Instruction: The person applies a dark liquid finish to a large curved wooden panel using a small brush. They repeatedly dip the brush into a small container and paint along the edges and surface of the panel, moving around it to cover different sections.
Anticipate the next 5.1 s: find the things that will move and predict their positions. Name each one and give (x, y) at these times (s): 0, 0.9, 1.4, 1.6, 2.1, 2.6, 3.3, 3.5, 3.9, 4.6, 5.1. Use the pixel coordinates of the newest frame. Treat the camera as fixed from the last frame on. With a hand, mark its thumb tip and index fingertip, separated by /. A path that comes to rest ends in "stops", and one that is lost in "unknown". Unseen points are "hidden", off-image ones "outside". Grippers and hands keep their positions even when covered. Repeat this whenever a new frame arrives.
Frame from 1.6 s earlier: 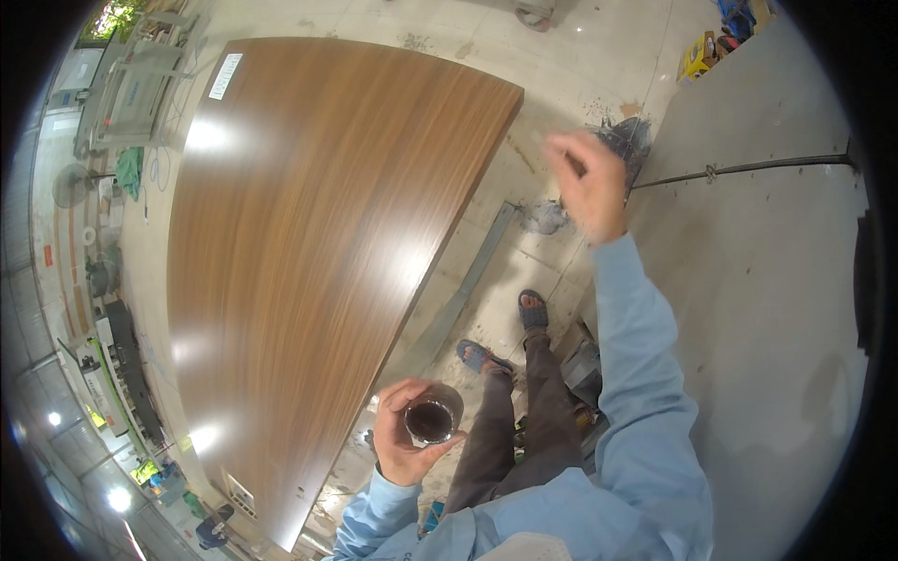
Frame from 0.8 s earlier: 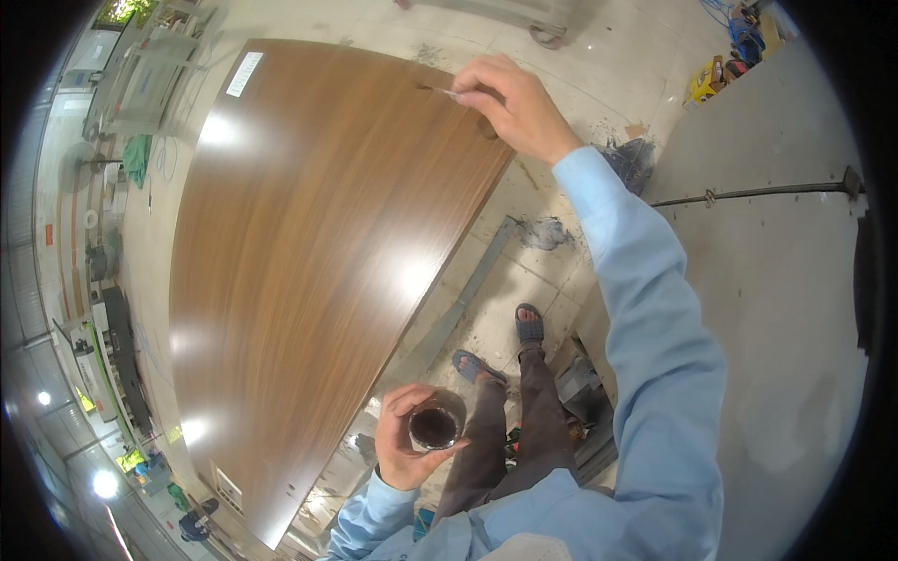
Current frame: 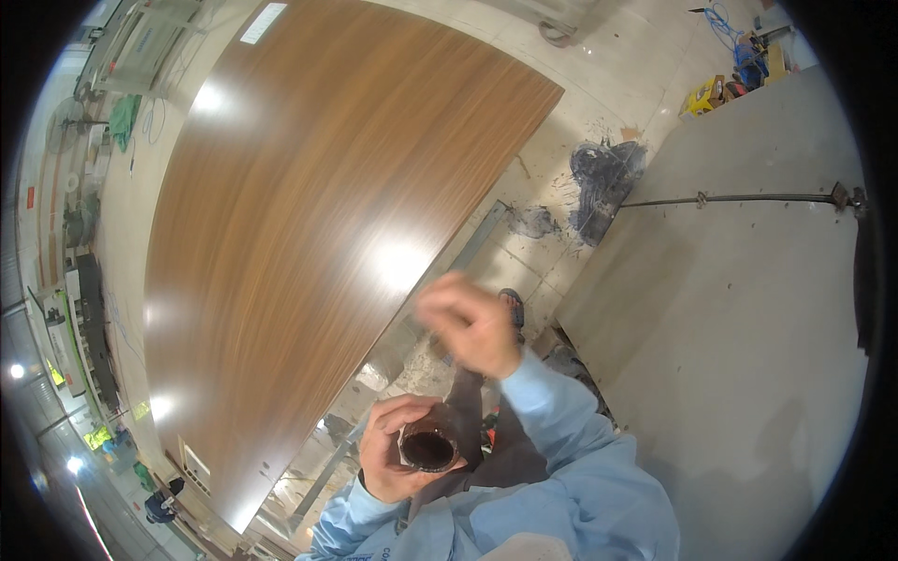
small jar of dark brown finish: (428, 443) (425, 432) (426, 430) (426, 429) (407, 429) (336, 434) (311, 470) (291, 469) (285, 475) (323, 482) (372, 487)
small thin paintbrush: (488, 143) (560, 128) (539, 154) (563, 124) (545, 178) (328, 461) (287, 491) (272, 492) (276, 496) (457, 294) (430, 280)
small brown cloth: (540, 145) (565, 189) (556, 216) (566, 188) (547, 239) hidden hidden hidden hidden (476, 355) (455, 330)
left hand: (466, 462)/(422, 407) (464, 454)/(420, 399) (466, 450)/(424, 395) (463, 451)/(421, 397) (443, 449)/(399, 399) (368, 451)/(312, 418) (335, 474)/(288, 462) (314, 476)/(272, 462) (306, 486)/(269, 466) (345, 497)/(312, 468) (394, 501)/(362, 470)
right hand: (425, 312)/(424, 302) (565, 149)/(566, 144) (559, 161)/(558, 154) (564, 152)/(563, 145) (550, 192)/(551, 184) (359, 468)/(342, 470) (294, 491)/(287, 493) (276, 494)/(271, 494) (279, 502)/(275, 502) (465, 320)/(473, 309) (449, 290)/(449, 282)

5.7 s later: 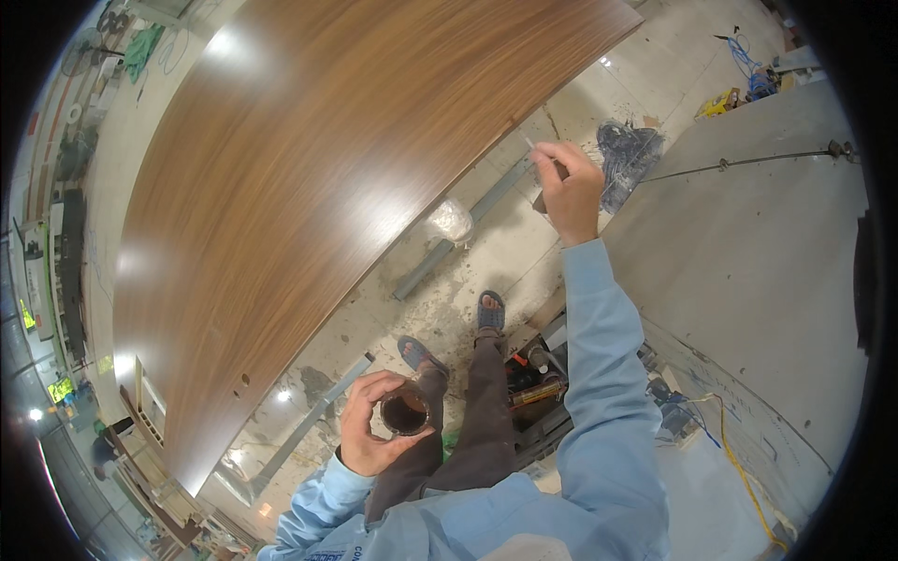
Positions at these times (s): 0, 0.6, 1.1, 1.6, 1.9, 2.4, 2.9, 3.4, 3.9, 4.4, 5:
small jar of dark brown finish: (404, 411) (399, 416) (395, 418) (394, 419) (395, 420) (395, 422) (396, 424) (389, 425) (383, 429) (373, 431) (369, 433)
small thin paintbrush: (525, 136) (497, 169) (509, 156) (520, 150) (525, 149) (497, 175) (458, 207) (453, 222) (409, 263) (455, 218) (441, 231)
small brown cloth: (542, 202) (515, 229) (525, 225) (534, 220) (537, 218) (522, 239) hidden hidden hidden (466, 293) (461, 299)
left hand: (429, 433)/(399, 379) (426, 437)/(392, 385) (422, 439)/(387, 389) (421, 439)/(386, 388) (422, 440)/(387, 389) (423, 442)/(388, 393) (423, 445)/(387, 396) (418, 445)/(382, 399) (412, 446)/(373, 401) (403, 449)/(362, 405) (399, 451)/(357, 408)
right hand: (544, 147)/(545, 143) (508, 181)/(506, 173) (524, 175)/(520, 168) (531, 170)/(528, 163) (530, 169)/(526, 161) (516, 190)/(512, 180) (479, 219)/(478, 213) (466, 236)/(464, 228) (436, 267)/(433, 258) (452, 256)/(451, 246) (442, 267)/(442, 261)

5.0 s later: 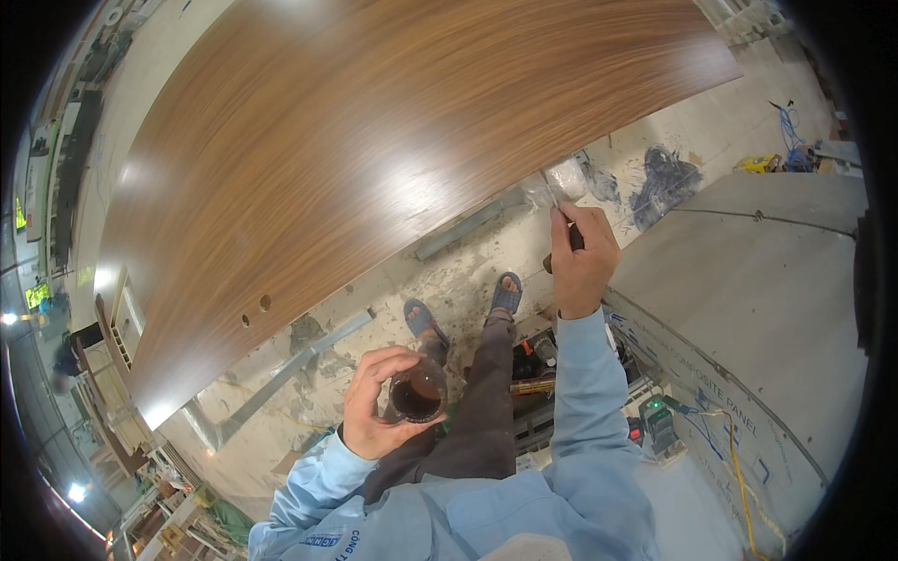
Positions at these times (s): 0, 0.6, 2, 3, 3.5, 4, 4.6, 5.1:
small jar of dark brown finish: (417, 391) (411, 393) (344, 406) (341, 405) (376, 398) (417, 383) (466, 372) (485, 360)
small thin paintbrush: (549, 188) (489, 226) (545, 218) (440, 238) (533, 191) (605, 146) (632, 133) (613, 150)
small brown cloth: (550, 261) hidden (465, 230) hidden hidden (601, 223) (633, 163) (653, 117)
left hand: (443, 417)/(413, 359) (437, 416)/(405, 360) (375, 426)/(339, 374) (378, 429)/(332, 373) (413, 421)/(372, 362) (456, 411)/(410, 343) (502, 402)/(459, 330) (523, 388)/(478, 317)
right hand: (538, 224)/(541, 218) (493, 246)/(492, 238) (521, 214)/(517, 210) (457, 258)/(457, 247) (535, 209)/(531, 207) (600, 172)/(597, 172) (636, 149)/(631, 150) (632, 159)/(628, 160)

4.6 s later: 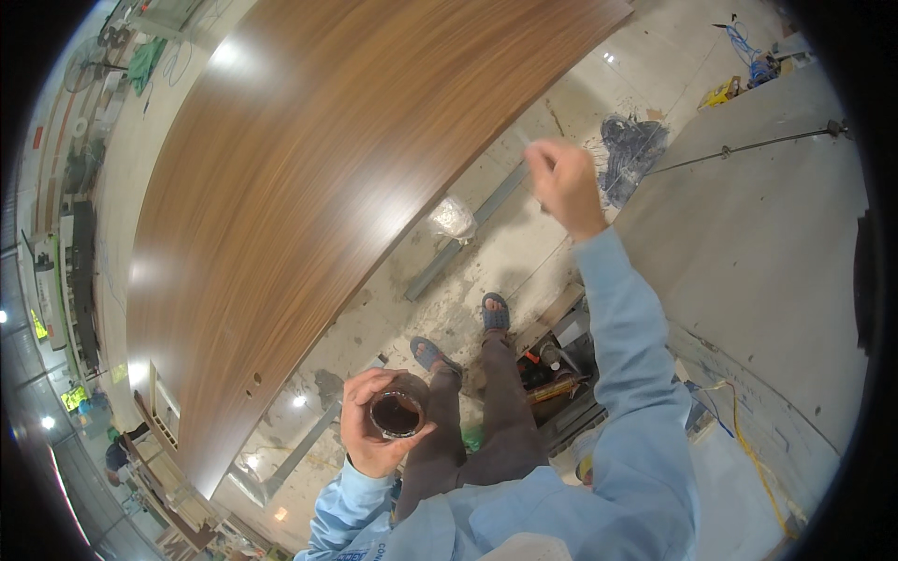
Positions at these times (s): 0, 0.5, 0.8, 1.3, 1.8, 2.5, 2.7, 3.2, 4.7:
small jar of dark brown finish: (398, 410) (406, 398) (406, 401) (364, 424) (305, 466) (337, 451) (345, 445) (369, 432) (324, 406)
small thin paintbrush: (522, 136) (501, 164) (538, 20) (345, 256) (391, 305) (442, 224) (473, 195) (503, 162) (329, 407)
small brown cloth: (525, 169) (534, 111) (539, 75) (430, 217) (399, 367) (467, 290) (490, 268) (519, 225) hidden
left hand: (441, 430)/(385, 377) (450, 417)/(392, 365) (451, 419)/(390, 366) (401, 446)/(352, 396) (332, 480)/(295, 446) (366, 466)/(327, 428) (379, 464)/(338, 419) (404, 447)/(361, 403) (345, 418)/(305, 391)
right hand: (531, 151)/(528, 153) (524, 164)/(523, 166) (541, 33)/(537, 26) (364, 255)/(354, 251) (397, 323)/(397, 313) (465, 231)/(467, 225) (485, 213)/(486, 206) (515, 173)/(515, 168) (348, 413)/(331, 410)

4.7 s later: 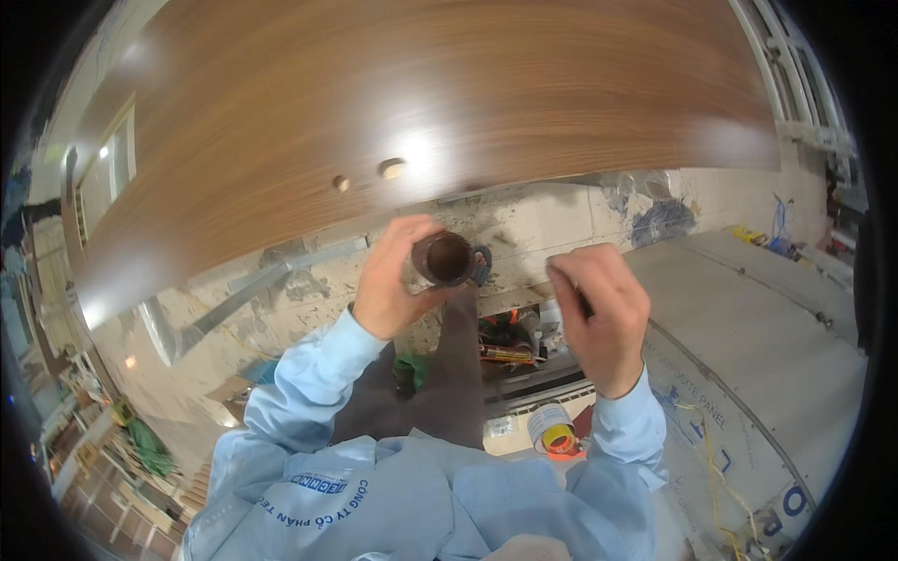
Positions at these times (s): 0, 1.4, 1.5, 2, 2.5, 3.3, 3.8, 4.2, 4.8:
small jar of dark brown finish: (443, 258) (439, 276) (446, 278) (410, 309) (422, 347) (359, 352) (329, 361) (300, 369) (276, 374)
small thin paintbrush: (536, 262) (470, 304) (489, 298) (591, 184) (573, 177) (514, 192) (370, 225) (323, 231) (324, 236)
small brown cloth: hidden hidden hidden (565, 252) (546, 241) (491, 258) (400, 264) (357, 270) (334, 303)
left hand: (453, 286)/(439, 227) (447, 304)/(433, 249) (455, 304)/(441, 249) (423, 336)/(406, 283) (436, 372)/(421, 321) (377, 375)/(354, 328) (347, 379)/(319, 337) (324, 384)/(290, 345) (300, 386)/(261, 351)
right hand: (560, 281)/(557, 268) (511, 334)/(498, 315) (517, 331)/(511, 319) (591, 210)/(593, 203) (568, 202)/(572, 194) (502, 211)/(503, 204) (395, 241)/(396, 234) (344, 257)/(343, 248) (325, 254)/(322, 247)

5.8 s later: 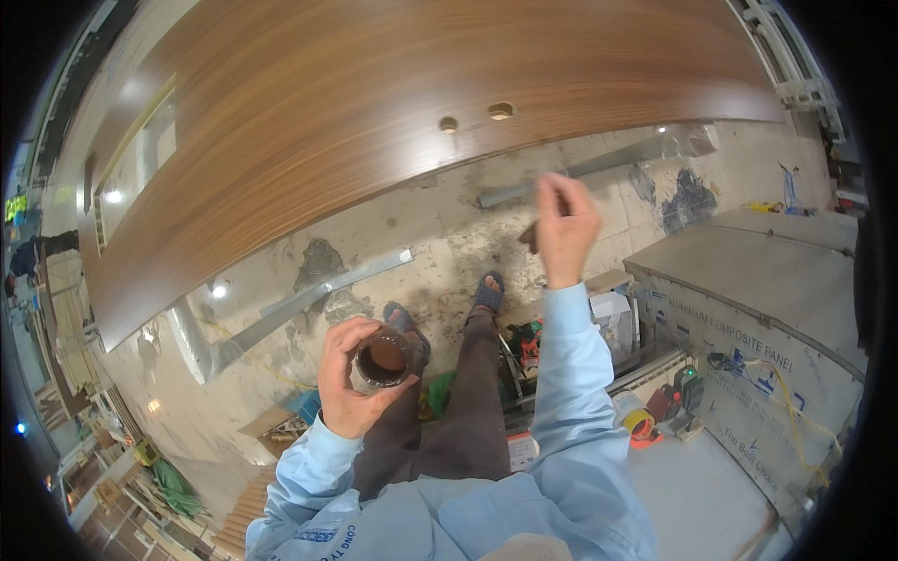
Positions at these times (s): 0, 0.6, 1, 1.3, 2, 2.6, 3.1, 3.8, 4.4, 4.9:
small jar of dark brown finish: (383, 360) (450, 339) (479, 325) (490, 317) (486, 316) (462, 329) (401, 356) (298, 393) (370, 377) (390, 370)
small thin paintbrush: (535, 170) (536, 163) (599, 153) (604, 142) (623, 144) (720, 65) (489, 107) (514, 182) (524, 171) (557, 167)
small brown cloth: (529, 237) (559, 201) (595, 211) (605, 217) (614, 206) (688, 113) (493, 132) (485, 255) (523, 233) (544, 222)
left hand: (413, 382)/(374, 326) (476, 364)/(449, 303) (505, 354)/(476, 288) (514, 348)/(487, 280) (512, 346)/(483, 280) (488, 356)/(461, 293) (423, 371)/(393, 316) (334, 410)/(289, 361) (394, 400)/(369, 341) (421, 391)/(390, 333)
right hand: (536, 185)/(538, 180) (550, 175)/(552, 172) (604, 162)/(602, 162) (613, 165)/(611, 160) (627, 159)/(623, 154) (711, 79)/(710, 76) (500, 117)/(495, 115) (508, 206)/(517, 197) (532, 195)/(536, 189) (554, 187)/(553, 182)

